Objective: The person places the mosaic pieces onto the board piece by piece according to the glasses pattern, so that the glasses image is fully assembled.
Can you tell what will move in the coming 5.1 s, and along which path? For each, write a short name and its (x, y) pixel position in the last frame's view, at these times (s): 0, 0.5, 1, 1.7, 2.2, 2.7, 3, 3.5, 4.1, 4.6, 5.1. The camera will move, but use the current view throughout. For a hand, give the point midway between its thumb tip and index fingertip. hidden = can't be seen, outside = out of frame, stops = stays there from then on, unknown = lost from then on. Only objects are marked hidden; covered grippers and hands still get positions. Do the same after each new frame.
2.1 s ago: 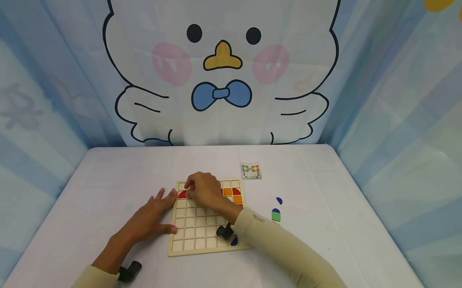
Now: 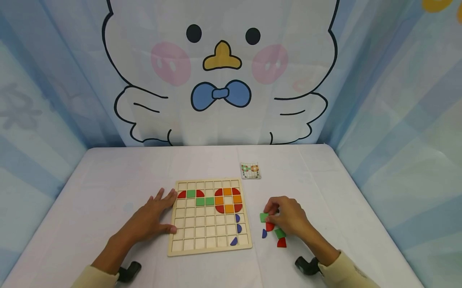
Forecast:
green square tile: (264, 217) (245, 207) (214, 201) (182, 203) stops
red quarter-circle tile: (270, 226) (270, 226) (270, 226) (270, 226) (270, 226) (270, 226) (270, 226) (270, 226) (269, 227) (267, 227) (239, 215)
right hand: (266, 216) (248, 205) (217, 199) (186, 199) (185, 198) (189, 197) (204, 197) (242, 202) (269, 222) (269, 225) (243, 213)

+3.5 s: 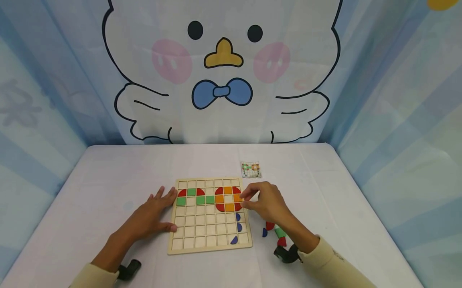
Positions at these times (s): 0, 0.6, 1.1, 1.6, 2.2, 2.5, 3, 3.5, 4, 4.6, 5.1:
red quarter-circle tile: (270, 226) (270, 226) (268, 226) (240, 214) (199, 212) (185, 211) (180, 211) stops
right hand: (243, 201) (269, 222) (269, 225) (244, 212) (204, 210) (190, 209) (184, 208) (188, 206) (205, 206) (256, 208) (281, 228)

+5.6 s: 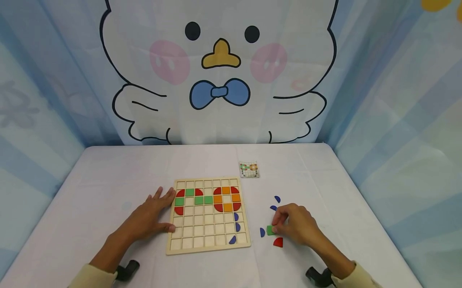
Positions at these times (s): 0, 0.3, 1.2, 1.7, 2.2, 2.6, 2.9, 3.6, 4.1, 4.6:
green square tile: (271, 230) (255, 218) (194, 210) (188, 210) stops
red quarter-circle tile: (279, 242) (279, 242) (279, 242) (279, 242) (279, 242) (279, 242) (279, 242) (277, 242) (277, 239) (249, 225)
right hand: (274, 226) (258, 216) (199, 206) (192, 206) (195, 206) (216, 205) (246, 210) (277, 237) (277, 239) (249, 222)

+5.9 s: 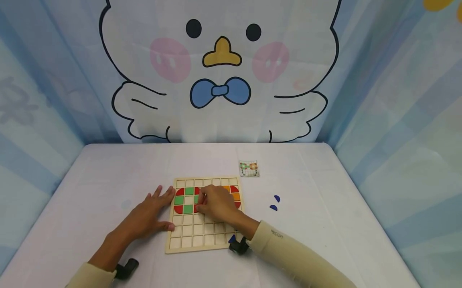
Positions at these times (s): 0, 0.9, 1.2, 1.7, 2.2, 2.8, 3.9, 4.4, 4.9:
blue semicircle tile: (274, 207) hidden hidden (272, 207) (269, 208) (248, 209) (206, 212) (185, 217) (178, 220)
right hand: (200, 206) (232, 197) (257, 196) (273, 203) (269, 206) (249, 205) (207, 213) (187, 215) (179, 217)

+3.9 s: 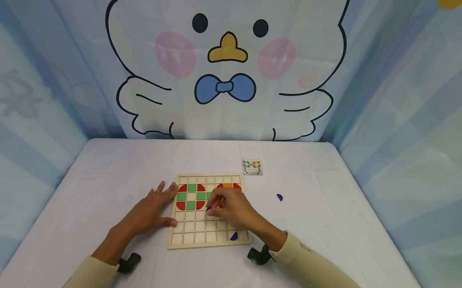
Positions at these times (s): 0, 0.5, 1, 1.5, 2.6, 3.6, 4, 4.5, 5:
blue semicircle tile: (209, 209) (187, 213) (181, 217) stops
blue semicircle tile: (280, 197) (280, 197) (280, 197) (280, 197) hidden (279, 196) (272, 197) (252, 196) (231, 200)
right hand: (209, 210) (189, 212) (181, 213) (184, 212) (255, 195) (277, 196) (271, 196) (252, 196) (230, 200)

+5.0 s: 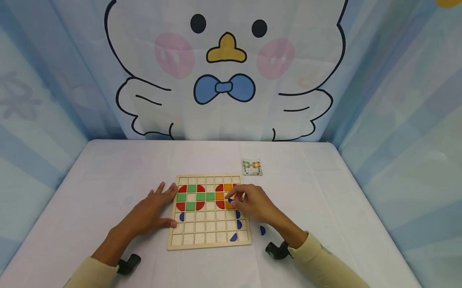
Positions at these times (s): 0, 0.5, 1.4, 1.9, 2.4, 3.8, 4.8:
blue semicircle tile: (230, 200) (210, 212) (180, 229) stops
blue semicircle tile: (263, 230) (263, 230) (263, 230) (263, 230) (263, 230) (261, 232) (249, 227)
right hand: (230, 200) (211, 213) (181, 226) (181, 225) (197, 218) (262, 229) (250, 227)

